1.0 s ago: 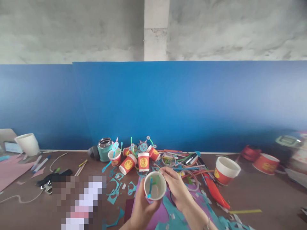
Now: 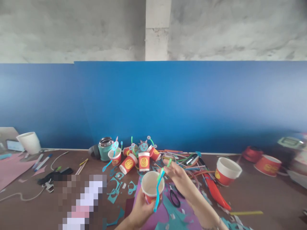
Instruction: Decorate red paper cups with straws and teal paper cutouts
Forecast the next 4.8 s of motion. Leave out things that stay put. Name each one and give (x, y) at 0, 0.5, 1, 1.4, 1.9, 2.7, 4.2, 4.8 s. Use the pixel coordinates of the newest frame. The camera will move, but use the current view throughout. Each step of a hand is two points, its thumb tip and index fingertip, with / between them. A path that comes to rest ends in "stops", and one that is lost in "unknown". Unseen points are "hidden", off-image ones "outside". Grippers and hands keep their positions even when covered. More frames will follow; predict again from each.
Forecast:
red paper cup: (153, 187) (160, 196) (157, 195) (156, 189) (154, 191) (159, 195) (158, 195) (158, 200)
blue bendy straw: (158, 190) (151, 193) (153, 186) (152, 190) (153, 184) (152, 185) hidden (152, 192)
green bendy straw: (169, 164) (168, 167) (167, 171) (167, 174) hidden hidden hidden hidden
left hand: (163, 200)/(160, 188) (165, 210)/(160, 181) (167, 208)/(162, 182) (162, 201)/(157, 178) (163, 201)/(158, 182) (164, 208)/(162, 183) (164, 209)/(163, 181) (169, 213)/(168, 189)
right hand: (165, 166)/(162, 159) (166, 187)/(159, 189) (162, 189)/(157, 193) (167, 185)/(164, 190) (162, 188)/(160, 196) (163, 185)/(154, 183) (167, 189)/(166, 199) (160, 190)/(163, 202)

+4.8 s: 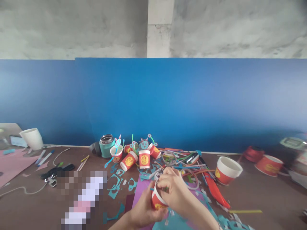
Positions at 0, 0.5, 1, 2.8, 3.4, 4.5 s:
red paper cup: (158, 197) (152, 182) (149, 176) (153, 180) (156, 184) (154, 183)
blue bendy straw: (152, 189) (152, 174) (148, 180) (161, 182) (163, 187) (163, 176)
green bendy straw: hidden (159, 165) hidden (145, 171) (147, 176) (142, 173)
left hand: (168, 210)/(168, 186) (158, 189)/(153, 176) (156, 186)/(149, 174) (157, 189)/(147, 173) (142, 174)/(144, 171) (158, 193)/(152, 175)
right hand: (160, 187)/(163, 199) (151, 188)/(153, 189) (154, 189)/(156, 198) (158, 192)/(158, 160) (160, 195)/(154, 180) (158, 176)/(157, 185)

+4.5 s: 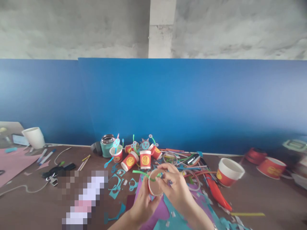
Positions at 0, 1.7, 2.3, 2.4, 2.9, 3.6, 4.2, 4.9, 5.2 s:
red paper cup: (155, 184) hidden (158, 187) (156, 183) (153, 183) (154, 187) (155, 187) (158, 194) (159, 193)
blue bendy straw: (164, 177) (158, 173) (163, 185) (159, 180) (161, 183) (153, 184) (143, 180) (148, 174) (146, 176)
green bendy straw: (143, 174) hidden (147, 179) (143, 173) (143, 167) (151, 166) (156, 175) (163, 187) (171, 193)
right hand: (160, 177)/(159, 186) (164, 182)/(162, 190) (167, 186)/(164, 188) (168, 177)/(165, 176) (165, 195)/(157, 173) (156, 185)/(150, 186) (164, 179)/(158, 171) (161, 178)/(162, 180) (161, 178)/(158, 172)

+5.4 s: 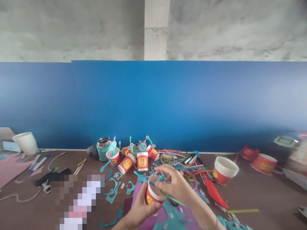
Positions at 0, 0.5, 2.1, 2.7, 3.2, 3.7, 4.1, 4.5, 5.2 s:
red paper cup: (155, 195) (156, 199) (150, 185) (153, 186) (158, 193) (156, 196) (158, 189) (162, 191) (161, 195)
blue bendy straw: (143, 178) (145, 180) (138, 179) (139, 166) (155, 169) (156, 169) (157, 168) (158, 169) (155, 169)
green bendy straw: (168, 197) (165, 183) (160, 163) (159, 164) (161, 168) (159, 177) (160, 172) (162, 175) (162, 176)
left hand: (159, 205)/(158, 180) (157, 209)/(159, 183) (151, 188)/(149, 172) (138, 162)/(145, 159) (156, 167)/(157, 166) (155, 169)/(152, 163) (157, 170)/(155, 163) (156, 170)/(159, 177) (160, 170)/(159, 175)
right hand: (157, 184)/(153, 173) (160, 188)/(151, 178) (157, 167)/(153, 173) (159, 168)/(156, 175) (162, 168)/(168, 181) (158, 173)/(156, 171) (161, 171)/(154, 167) (163, 170)/(159, 172) (162, 170)/(156, 171)

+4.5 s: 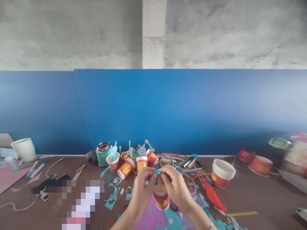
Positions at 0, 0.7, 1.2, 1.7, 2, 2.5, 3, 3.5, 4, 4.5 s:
red paper cup: (161, 195) (160, 199) (161, 203) (162, 204) (161, 207) (160, 189) (160, 195) (160, 188) (158, 188) (156, 185)
blue bendy straw: (157, 172) (154, 173) (156, 172) (157, 173) (156, 174) (151, 168) (151, 168) (152, 168) (152, 168) (146, 165)
green bendy straw: (161, 178) (161, 180) (161, 181) (161, 182) (162, 185) (156, 170) (157, 173) (158, 168) (160, 171) (162, 167)
left hand: (156, 174)/(158, 181) (159, 174)/(158, 178) (158, 172)/(158, 183) (160, 174)/(160, 182) (161, 178)/(160, 185) (153, 169)/(154, 173) (155, 171)/(155, 180) (153, 171)/(152, 166) (152, 172)/(150, 175) (162, 184)/(151, 163)
right hand: (162, 173)/(158, 176) (161, 173)/(156, 175) (162, 173)/(155, 171) (161, 174)/(154, 172) (158, 175)/(157, 182) (156, 183)/(156, 164) (154, 194)/(152, 178) (153, 187)/(155, 165) (160, 173)/(157, 172) (163, 168)/(162, 172)

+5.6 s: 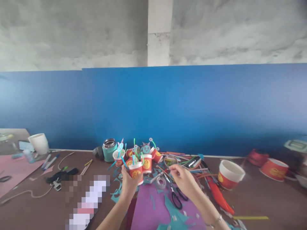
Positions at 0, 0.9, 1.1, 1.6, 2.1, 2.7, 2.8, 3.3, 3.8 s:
white tape roll: (161, 182) (161, 182) (162, 182) (166, 189) (169, 187) (169, 187) (170, 187) (155, 205) (157, 207)
teal paper sheet: (174, 217) (176, 221) (168, 213) (161, 204) (161, 204) (160, 204) (160, 204) (160, 195) (160, 195)
right hand: (173, 171)/(169, 170) (175, 182)/(171, 176) (162, 185)/(159, 175) (169, 182)/(164, 184) (172, 182)/(168, 182) (172, 182)/(168, 183) (173, 182)/(167, 184) (155, 214)/(151, 193) (162, 218)/(154, 192)

